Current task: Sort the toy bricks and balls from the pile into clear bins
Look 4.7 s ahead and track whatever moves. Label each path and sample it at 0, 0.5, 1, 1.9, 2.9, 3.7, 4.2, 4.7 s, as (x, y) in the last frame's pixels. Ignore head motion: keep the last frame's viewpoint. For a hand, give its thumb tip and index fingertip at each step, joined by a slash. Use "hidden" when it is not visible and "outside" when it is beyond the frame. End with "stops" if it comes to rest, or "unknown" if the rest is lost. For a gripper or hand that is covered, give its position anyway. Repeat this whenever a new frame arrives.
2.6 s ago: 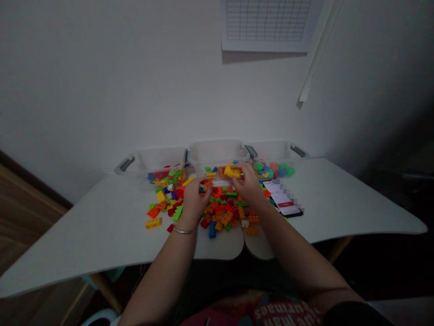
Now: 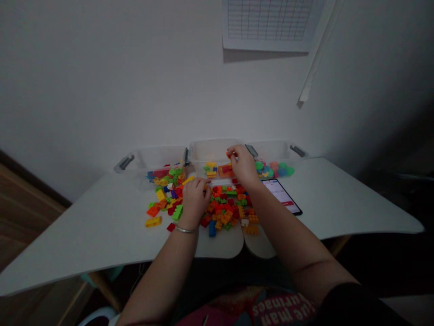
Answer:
long bright orange brick: hidden hidden hidden hidden (218, 193) (218, 191) (218, 183) (216, 180)
left hand: (208, 187)/(210, 182) (207, 188)/(209, 185) (208, 190)/(210, 187) (216, 190)/(217, 189) (214, 188)/(215, 189) (213, 189)/(214, 189) (212, 186)/(211, 182) (210, 185)/(207, 173)
right hand: (234, 156)/(226, 156) (222, 165)/(220, 160) (221, 166)/(216, 157) (222, 192)/(219, 188) (223, 188)/(218, 187) (222, 189)/(219, 188) (221, 185)/(218, 180) (221, 179)/(218, 175)

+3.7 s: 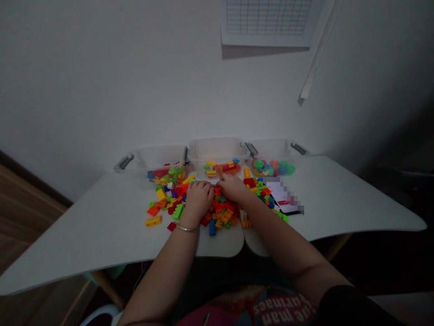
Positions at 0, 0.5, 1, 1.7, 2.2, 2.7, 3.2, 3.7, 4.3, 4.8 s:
long bright orange brick: (218, 190) (218, 182) (215, 179) (230, 160) (228, 166) stops
long green brick: hidden hidden hidden (231, 192) (231, 192) (231, 192) (232, 189) (228, 187) (226, 192) (224, 187)
left hand: (213, 188)/(214, 188) (211, 185)/(210, 181) (209, 184)/(206, 172) (207, 187)/(210, 179) (205, 188)/(207, 181) (210, 189)/(213, 183) (217, 188)/(217, 188) (216, 188)/(218, 186) (221, 192)/(224, 186) (216, 187)/(216, 180)
right hand: (221, 188)/(219, 187) (221, 184)/(217, 179) (220, 178)/(217, 174) (233, 154)/(231, 156) (230, 156)/(229, 158) (236, 183)/(235, 180) (232, 193)/(234, 187) (230, 190)/(233, 186) (226, 194)/(223, 192) (228, 189)/(226, 188)

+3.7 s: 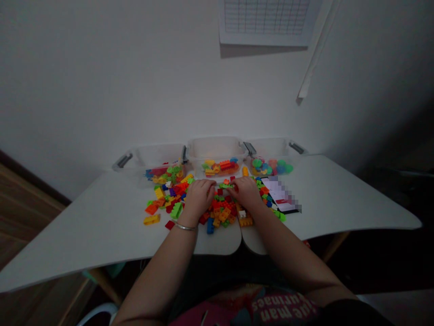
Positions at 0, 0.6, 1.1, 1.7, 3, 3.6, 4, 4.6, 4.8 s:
long green brick: (226, 186) (224, 191) (221, 186) (235, 152) (225, 160) stops
bright orange brick: hidden (216, 189) (212, 183) (207, 182) (210, 183) (211, 183) (209, 183) stops
long yellow brick: (245, 171) (245, 171) (245, 171) hidden (245, 171) (244, 172) (243, 174) (242, 146) (241, 139)
left hand: (213, 187)/(216, 185) (218, 191)/(222, 185) (214, 186)/(213, 179) stops
right hand: (227, 189)/(231, 185) (223, 193)/(221, 191) (226, 188)/(223, 187) (240, 154)/(238, 153) (246, 176)/(245, 174) (243, 179)/(240, 178) (242, 176)/(240, 173) (247, 146)/(246, 142) (242, 139)/(242, 135)

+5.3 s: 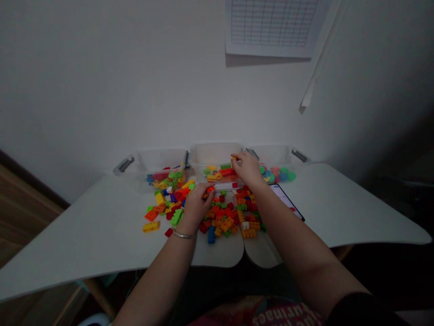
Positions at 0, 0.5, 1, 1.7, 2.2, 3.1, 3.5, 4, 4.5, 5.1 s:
bright orange brick: (210, 189) (212, 190) (212, 190) (215, 190) (236, 163) (228, 167) stops
long yellow brick: (235, 158) (227, 166) hidden hidden hidden hidden hidden hidden hidden hidden
left hand: (213, 191)/(214, 185) (214, 192)/(214, 182) (213, 192)/(213, 184) (213, 193)/(214, 188) (212, 193)/(216, 191) (206, 192)/(207, 192) (205, 194)/(206, 191) (205, 194)/(202, 191) (204, 195)/(202, 188) (204, 192)/(205, 189)
right hand: (233, 159)/(231, 156) (225, 169)/(225, 156) (217, 179)/(211, 174) (216, 193)/(214, 188) (235, 163)/(230, 161) (228, 170)/(226, 161) (228, 173)/(226, 159) (224, 189)/(219, 182) (224, 194)/(220, 190) (224, 194)/(221, 190)

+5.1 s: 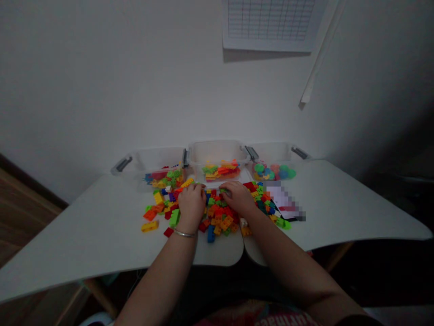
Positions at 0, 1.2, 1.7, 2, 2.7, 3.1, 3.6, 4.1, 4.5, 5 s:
small lime green brick: (223, 191) (226, 184) (235, 170) (235, 151) hidden hidden (233, 162) stops
left hand: (203, 191)/(204, 188) (215, 195)/(220, 190) (213, 192)/(217, 191) (212, 192)/(217, 190) (214, 192)/(216, 187) (214, 191)/(215, 184) (213, 191)/(212, 185) (214, 193)/(217, 184) (214, 192)/(217, 185) (208, 191)/(210, 191)
right hand: (223, 193)/(219, 188) (227, 190)/(223, 180) (235, 170)/(226, 168) (230, 159)/(225, 149) (223, 170)/(222, 157) (221, 177)/(218, 162) (219, 192)/(217, 180) (217, 192)/(216, 186) stops

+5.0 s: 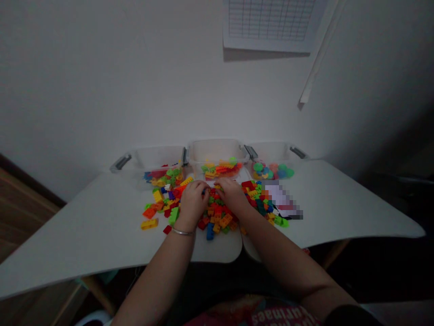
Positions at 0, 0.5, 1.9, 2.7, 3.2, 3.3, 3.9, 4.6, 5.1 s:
golden yellow brick: (218, 186) (228, 170) (219, 167) (219, 167) (219, 167) (219, 167) (219, 167) hidden hidden
yellow studded brick: hidden hidden hidden hidden (214, 188) (217, 191) (222, 191) (239, 155) (230, 158)
left hand: (207, 190)/(210, 189) (207, 192)/(209, 191) (200, 194)/(203, 190) (205, 189)/(210, 185) (213, 190)/(215, 181) (214, 192)/(216, 181) (211, 190)/(215, 188) (205, 191)/(208, 191) (202, 191)/(202, 191)
right hand: (218, 188)/(214, 185) (227, 172)/(222, 168) (227, 165)/(226, 154) (222, 197)/(219, 184) (219, 195)/(215, 186) (218, 196)/(213, 188) (224, 193)/(218, 189) (237, 157)/(238, 150) (232, 156)/(228, 156)

